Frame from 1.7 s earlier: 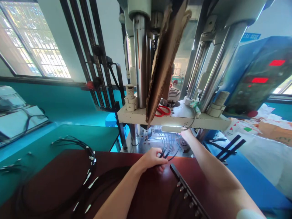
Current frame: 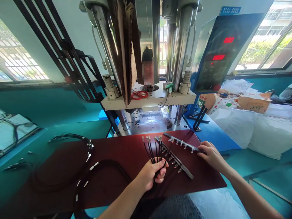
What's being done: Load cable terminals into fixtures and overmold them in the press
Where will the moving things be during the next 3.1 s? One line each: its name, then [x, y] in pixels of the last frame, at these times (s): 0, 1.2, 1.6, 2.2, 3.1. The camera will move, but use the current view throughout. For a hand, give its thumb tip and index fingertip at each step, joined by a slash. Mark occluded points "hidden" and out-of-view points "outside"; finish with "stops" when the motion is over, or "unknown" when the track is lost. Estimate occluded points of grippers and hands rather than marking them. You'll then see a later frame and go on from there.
metal fixture bar: [183, 144] hidden [175, 139] [180, 138] [189, 145]
white plastic molding runner: [181, 144] hidden [172, 139] [175, 136] [188, 144]

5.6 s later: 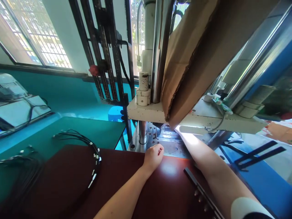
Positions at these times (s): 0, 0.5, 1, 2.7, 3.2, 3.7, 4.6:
metal fixture bar: [203, 193] [203, 193] [203, 193] hidden hidden hidden [175, 136]
black cable bundle with white labels: outside outside outside [179, 182] [176, 166] [174, 173] [173, 176]
left hand: [161, 150]/[163, 153] [160, 151]/[163, 153] [160, 151]/[162, 153] [191, 172]/[191, 174] [186, 154]/[186, 163] [173, 145]/[172, 145] [166, 139]/[171, 133]

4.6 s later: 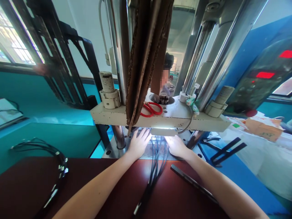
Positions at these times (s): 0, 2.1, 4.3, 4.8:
left hand: [146, 141]/[151, 135] [139, 132]/[141, 129] [145, 129]/[143, 129] [166, 142]/[164, 136]
right hand: [169, 142]/[164, 138] [174, 138]/[168, 133] unknown

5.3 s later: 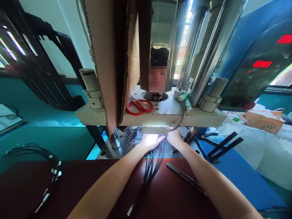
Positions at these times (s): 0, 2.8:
left hand: [164, 136]/[161, 131] [148, 135]/[147, 131]

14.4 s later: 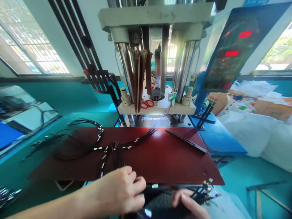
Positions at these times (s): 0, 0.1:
black cable bundle with bare terminals: [153, 204] [157, 188]
left hand: [137, 196]/[136, 197] [135, 173]/[135, 176]
right hand: [182, 196]/[174, 204] [175, 182]/[169, 189]

